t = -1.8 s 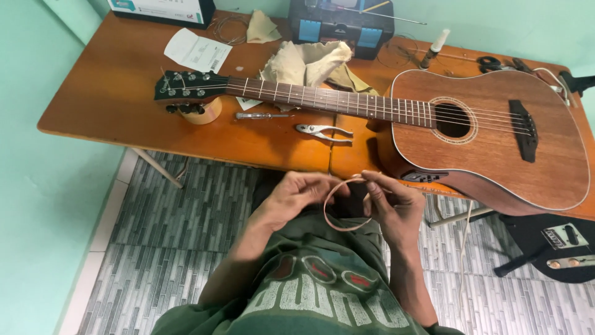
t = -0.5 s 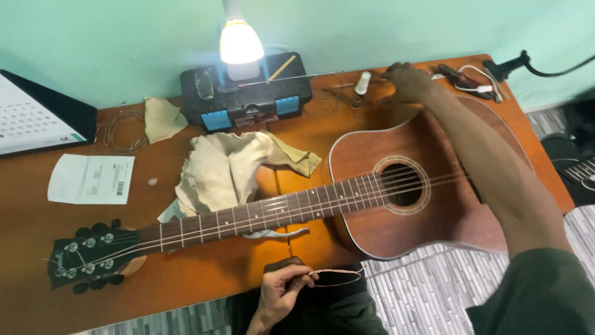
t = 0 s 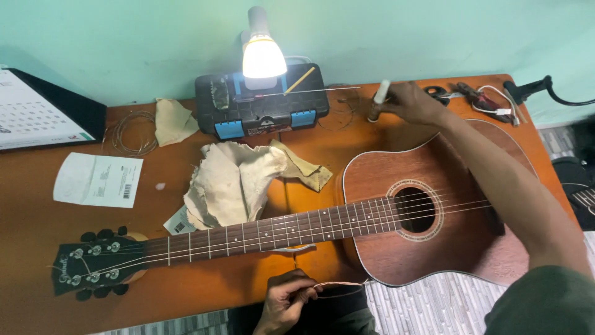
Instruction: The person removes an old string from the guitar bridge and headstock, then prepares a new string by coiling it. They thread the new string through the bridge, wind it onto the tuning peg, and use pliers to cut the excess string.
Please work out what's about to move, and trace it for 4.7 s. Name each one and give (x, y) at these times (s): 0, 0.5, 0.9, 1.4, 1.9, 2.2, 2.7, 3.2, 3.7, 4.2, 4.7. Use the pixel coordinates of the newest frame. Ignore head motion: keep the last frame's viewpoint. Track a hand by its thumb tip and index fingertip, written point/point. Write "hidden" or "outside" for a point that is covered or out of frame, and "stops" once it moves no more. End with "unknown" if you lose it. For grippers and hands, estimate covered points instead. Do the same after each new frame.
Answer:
coiled bronze guitar string: (338, 289) (339, 288) (340, 287) (340, 286) (340, 286) (339, 286) (360, 296) (477, 81) (434, 102) stops
small spray bottle with white cap: (378, 100) (386, 88) (403, 80) (353, 97) (448, 82) (380, 253) (388, 307) (486, 57) (476, 68) (364, 265) (318, 267)
left hand: (316, 289)/(321, 289) (316, 285)/(321, 286) (317, 286)/(322, 287) (317, 287)/(322, 288) (316, 289)/(321, 286) (322, 291)/(326, 293) (356, 293)/(358, 283) (273, 265)/(278, 265) (264, 272)/(268, 264) (259, 273)/(268, 273) (285, 270)/(291, 272)
right hand: (374, 107)/(375, 108) (378, 96)/(385, 95) (394, 96)/(398, 90) (347, 106)/(348, 101) (437, 77)/(430, 77) (375, 251)/(352, 230) (391, 279)/(371, 275) (465, 68)/(475, 67) (464, 68)/(472, 69) (348, 270)/(344, 255) (301, 272)/(307, 262)

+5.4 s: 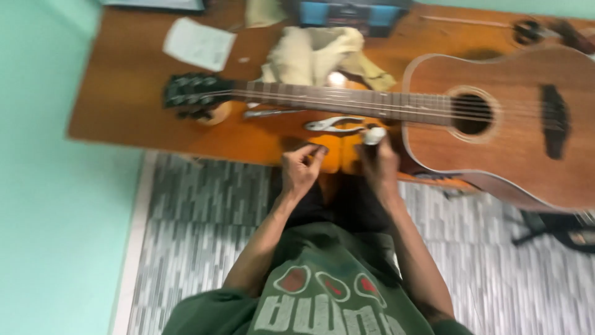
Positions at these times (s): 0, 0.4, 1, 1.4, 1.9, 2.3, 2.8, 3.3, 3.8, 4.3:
black tuning peg: (195, 114) (195, 114) (190, 115) (189, 121) (203, 124) stops
left hand: (321, 149)/(324, 153) (211, 132)/(217, 130) (184, 121)/(194, 126) (186, 121)/(198, 127) (203, 123)/(211, 130) (207, 125)/(207, 124) (203, 134)/(201, 123) (205, 127)/(204, 125) (197, 127)/(206, 128) (206, 129)/(200, 124)
right hand: (354, 146)/(367, 133) (366, 185)/(381, 157) (442, 129)/(448, 115) (446, 130)/(450, 116) (464, 139)/(465, 135) (459, 140)/(471, 133) (466, 139)/(467, 123) (463, 140)/(478, 141) (464, 140)/(468, 128) (465, 140)/(468, 128)

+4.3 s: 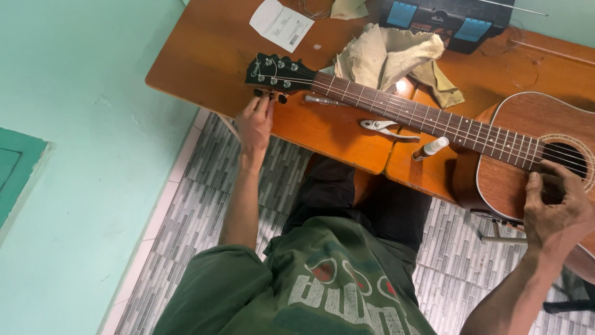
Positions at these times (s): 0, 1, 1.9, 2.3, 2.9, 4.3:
left hand: (274, 102)/(270, 96) (274, 100)/(269, 93) (274, 101)/(269, 96) (267, 99)/(268, 97) (259, 98)/(264, 101) (268, 93)/(272, 93)
right hand: (537, 175)/(545, 164) (523, 167)/(540, 162) stops

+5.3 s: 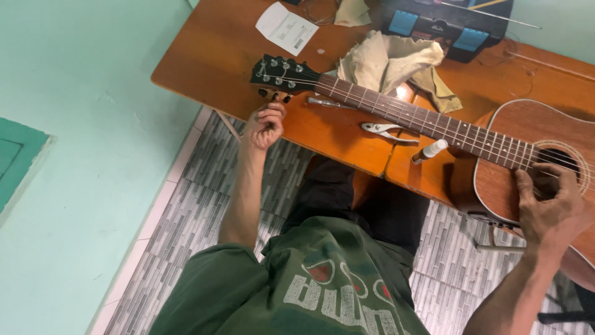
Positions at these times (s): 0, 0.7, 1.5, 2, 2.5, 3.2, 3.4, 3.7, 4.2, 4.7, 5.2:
right hand: (520, 172)/(539, 167) (520, 171)/(538, 167) (518, 171)/(536, 167) (518, 171)/(537, 167) (519, 172)/(537, 167) (516, 172)/(537, 164) (560, 183)/(567, 178) (576, 168)/(575, 189) (549, 185)/(583, 170) (532, 188)/(587, 169) (544, 182)/(547, 146)

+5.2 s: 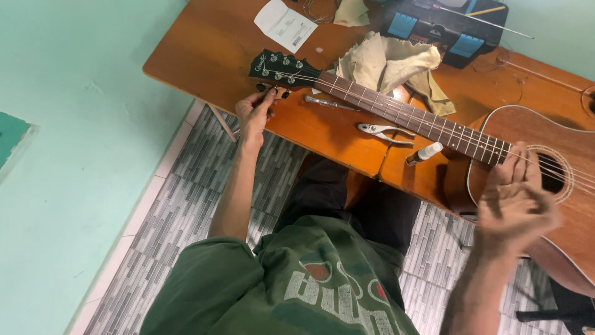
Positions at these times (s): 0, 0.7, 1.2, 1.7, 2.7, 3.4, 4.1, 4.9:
black tuning peg: (273, 91) (275, 91) (275, 90) (274, 89) (273, 90) (268, 106) stops
left hand: (276, 91)/(276, 92) (275, 94)/(277, 95) (274, 92)/(274, 93) (271, 91)/(271, 94) (279, 97)/(278, 88) (274, 88)/(276, 102) (277, 98)/(273, 97) (355, 198)/(367, 194)
right hand: (536, 188)/(537, 153) (491, 181)/(540, 152) (491, 182)/(542, 152) (491, 181)/(542, 151) (492, 180)/(541, 151) (493, 189)/(540, 155) stops

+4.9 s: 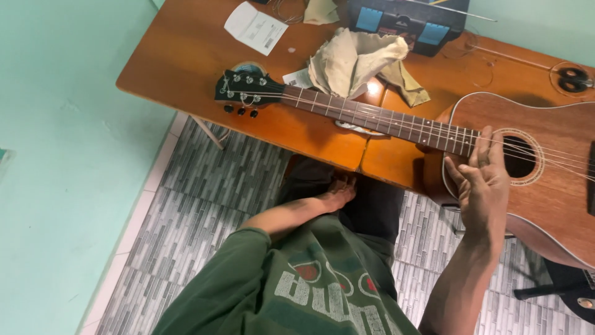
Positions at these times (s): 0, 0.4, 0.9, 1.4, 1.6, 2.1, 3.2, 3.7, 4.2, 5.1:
small spray bottle with white cap: hidden hidden (367, 28) (366, 51) stops
left hand: (343, 194)/(355, 189) (348, 185)/(345, 188) (370, 44)/(373, 33) (371, 59)/(370, 50) (302, 109)/(304, 107) (239, 109)/(245, 116) (241, 114)/(241, 116) (257, 112)/(244, 96) (253, 111)/(245, 108) (236, 108)/(248, 117)

